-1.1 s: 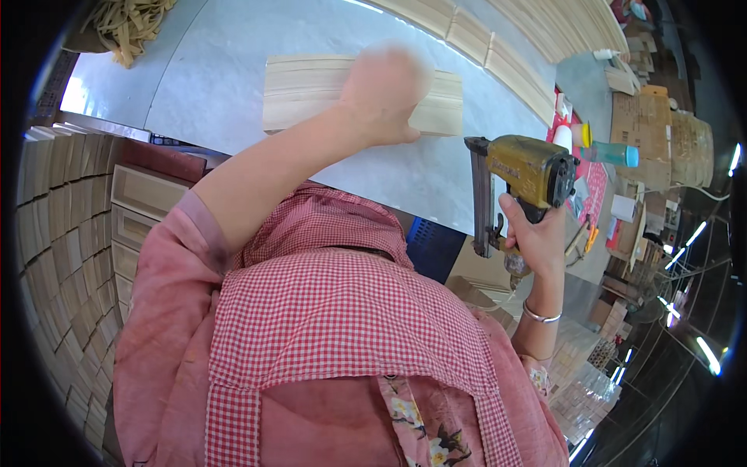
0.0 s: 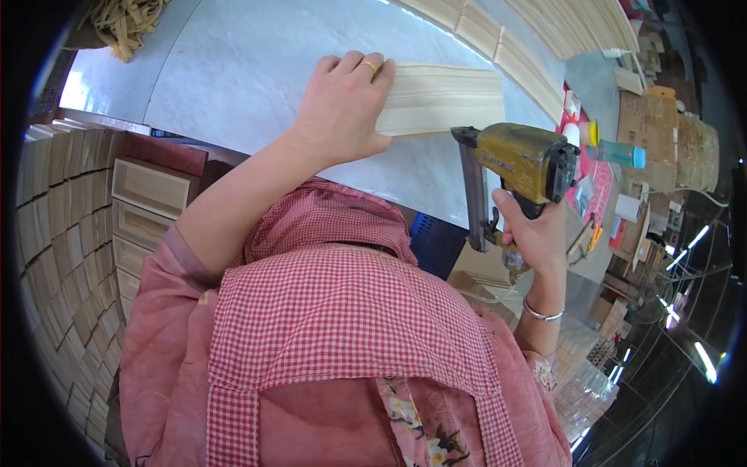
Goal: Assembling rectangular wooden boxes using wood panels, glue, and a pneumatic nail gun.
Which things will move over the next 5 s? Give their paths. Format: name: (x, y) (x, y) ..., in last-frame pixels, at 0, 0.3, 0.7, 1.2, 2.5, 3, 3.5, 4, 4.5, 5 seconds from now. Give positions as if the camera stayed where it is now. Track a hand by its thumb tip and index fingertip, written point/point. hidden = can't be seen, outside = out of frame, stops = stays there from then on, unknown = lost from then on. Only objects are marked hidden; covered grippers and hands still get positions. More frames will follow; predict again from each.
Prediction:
rectangular wooden box: (414, 99) (421, 100) (419, 99) (410, 97) (397, 86) (395, 84) (399, 86) (368, 78) (336, 59) (342, 62)
yellow pneumatic nail gun: (519, 173) (518, 170) (515, 170) (459, 183) (392, 135) (390, 126) (417, 122) (570, 190) (549, 200) (547, 222)
left hand: (381, 121)/(386, 63) (389, 120)/(393, 65) (388, 124)/(394, 60) (346, 142)/(334, 55) (352, 136)/(332, 55) (352, 138)/(333, 55) (351, 136)/(332, 57) (271, 78)/(271, 90) (224, 57)/(230, 72) (279, 56)/(275, 52)
right hand: (499, 191)/(506, 191) (495, 188)/(502, 189) (493, 188)/(500, 193) (449, 211)/(466, 195) (404, 175)/(427, 157) (403, 164)/(431, 159) (433, 164)/(453, 156) (553, 213)/(570, 203) (546, 213)/(558, 206) (468, 141)/(474, 126)

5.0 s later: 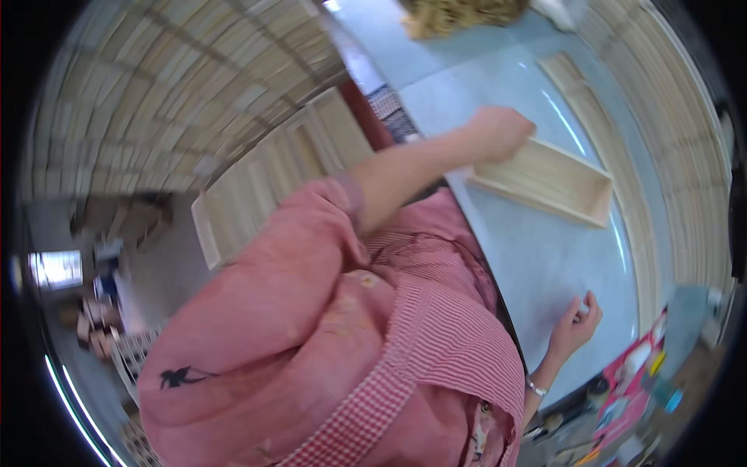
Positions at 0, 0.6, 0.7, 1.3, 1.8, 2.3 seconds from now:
rectangular wooden box: (545, 181) (237, 196) (218, 224) (206, 235) (201, 240) (204, 232)
left hand: (512, 142)/(510, 136) (240, 230)/(240, 230) (223, 252)/(226, 252) (205, 256)/(208, 259) (217, 254)/(217, 257) (218, 250)/(219, 253)
right hand: (578, 300)/(589, 292) (568, 267)/(574, 259) (568, 261)/(577, 255) (585, 254)/(591, 250) stops

